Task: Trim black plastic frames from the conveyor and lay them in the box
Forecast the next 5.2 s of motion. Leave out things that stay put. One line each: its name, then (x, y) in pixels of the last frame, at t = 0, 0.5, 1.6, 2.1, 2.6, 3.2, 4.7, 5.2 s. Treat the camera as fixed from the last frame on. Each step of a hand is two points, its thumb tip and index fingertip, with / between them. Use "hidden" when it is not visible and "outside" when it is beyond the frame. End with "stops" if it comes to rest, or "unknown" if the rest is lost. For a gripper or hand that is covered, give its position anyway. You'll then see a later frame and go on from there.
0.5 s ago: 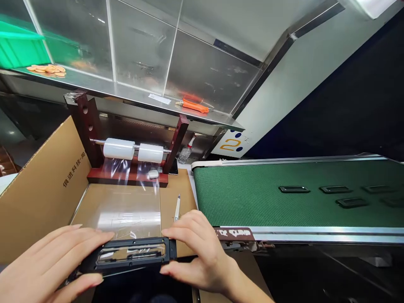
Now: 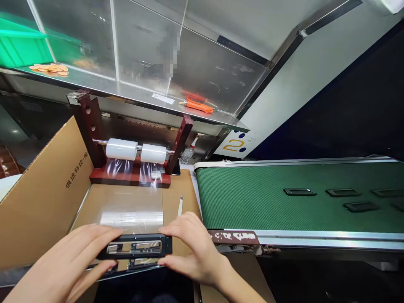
black plastic frame: (134, 247) (94, 239) (154, 302) (183, 294) (182, 294) outside (168, 238) (151, 230)
white-handled trimming knife: (181, 206) (183, 207) (222, 280) (247, 283) (239, 295) (231, 296) (177, 210) (177, 210)
left hand: (107, 257)/(115, 227) (116, 243)/(116, 228) (167, 295)/(156, 262) (184, 285)/(167, 251) (185, 282)/(166, 248) (194, 292)/(179, 262) (134, 226)/(138, 224) (143, 212)/(142, 215)
right hand: (162, 258)/(163, 225) (180, 202)/(182, 202) (232, 285)/(214, 264) outside/(230, 271) outside/(235, 277) outside/(234, 278) (173, 243)/(170, 231) (161, 236)/(159, 225)

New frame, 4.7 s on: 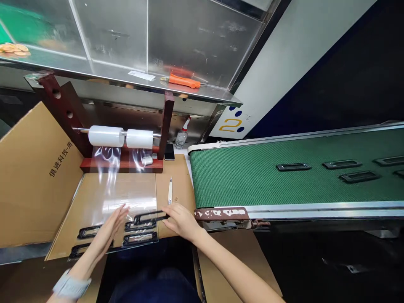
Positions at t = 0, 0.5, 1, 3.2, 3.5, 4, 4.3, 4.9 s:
black plastic frame: (151, 216) (144, 213) stops
black plastic frame: (294, 167) (294, 167) (294, 167) (135, 203) (120, 239) (120, 238) (123, 223) (124, 232)
left hand: (123, 208)/(130, 207) (136, 196)/(137, 199) (135, 196)/(138, 199) (88, 231)/(66, 189) (89, 249)/(94, 221) (82, 250)/(92, 222) (110, 244)/(125, 208) (119, 237)/(135, 219)
right hand: (162, 222)/(159, 211) (154, 217)/(152, 207) (150, 216)/(147, 208) (185, 212)/(178, 198) (173, 247)/(163, 229) (164, 251)/(153, 226) (146, 241)/(142, 229) (146, 242)/(125, 264)

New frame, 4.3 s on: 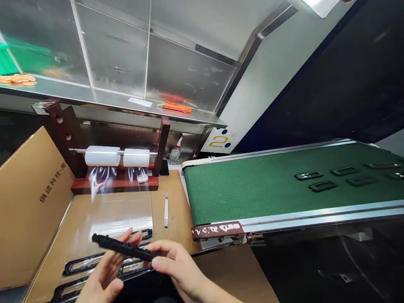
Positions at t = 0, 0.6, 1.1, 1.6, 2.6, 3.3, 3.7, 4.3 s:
black plastic frame: (125, 248) (125, 257) (127, 256) (96, 251) (116, 255) (126, 255) (126, 235) (120, 266)
white-handled trimming knife: (166, 210) (166, 210) (166, 210) (166, 209) (189, 254) (193, 267) (187, 257) (184, 217)
left hand: (115, 272)/(126, 231) (125, 263)/(136, 243) (126, 260)/(136, 239) (109, 248)/(107, 241) (131, 261)/(126, 237) (140, 261)/(132, 235) (148, 232)/(138, 220) (122, 254)/(136, 262)
right hand: (151, 265)/(145, 253) (149, 267)/(128, 296) (145, 272)/(127, 294) (163, 208)/(167, 206) (195, 260)/(179, 250) (196, 273)/(182, 255) (181, 243)/(170, 233) (142, 252)/(133, 233)

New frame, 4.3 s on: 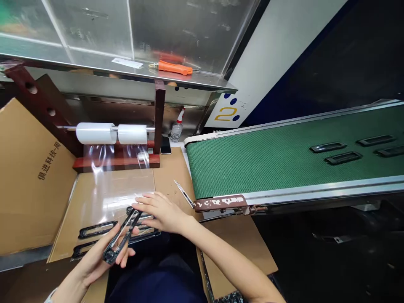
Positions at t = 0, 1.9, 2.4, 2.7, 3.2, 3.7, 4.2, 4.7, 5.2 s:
black plastic frame: (123, 235) hidden hidden hidden hidden (100, 216) stops
black plastic frame: (343, 157) (343, 157) (307, 134) (277, 114) hidden hidden (112, 215) (124, 215) (122, 241)
right hand: (142, 224)/(133, 207) (286, 176)/(286, 174) unknown

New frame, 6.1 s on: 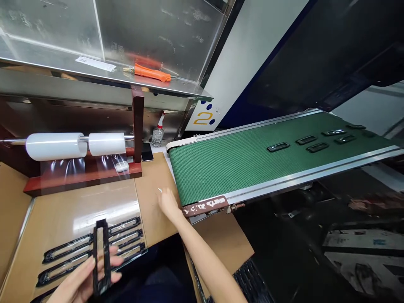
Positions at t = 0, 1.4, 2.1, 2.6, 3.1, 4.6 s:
black plastic frame: hidden (58, 263) (71, 256) (70, 268) (66, 283) (113, 242)
white-handled trimming knife: (168, 199) (152, 240) (158, 243) (159, 248) (164, 247) (164, 273)
right hand: (150, 199)/(152, 195) (153, 246)/(141, 233) (158, 252)/(145, 234) (159, 254)/(147, 236) (153, 250)/(147, 243) (168, 244)/(161, 241)

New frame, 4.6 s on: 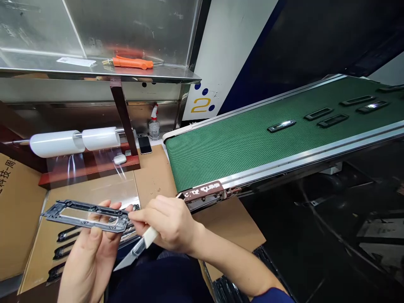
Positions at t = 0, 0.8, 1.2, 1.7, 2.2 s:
black plastic frame: (87, 216) (106, 224) (118, 210) (126, 193) (124, 203)
white-handled trimming knife: (140, 247) (172, 182) (170, 174) stops
left hand: (100, 220)/(106, 202) (102, 222)/(117, 222) (101, 206)/(112, 207) (113, 195)/(113, 194) (114, 193)/(117, 196)
right hand: (133, 218)/(130, 216) (151, 191)/(148, 178) (133, 206)/(128, 198) (135, 192)/(131, 184) (137, 204)/(132, 197)

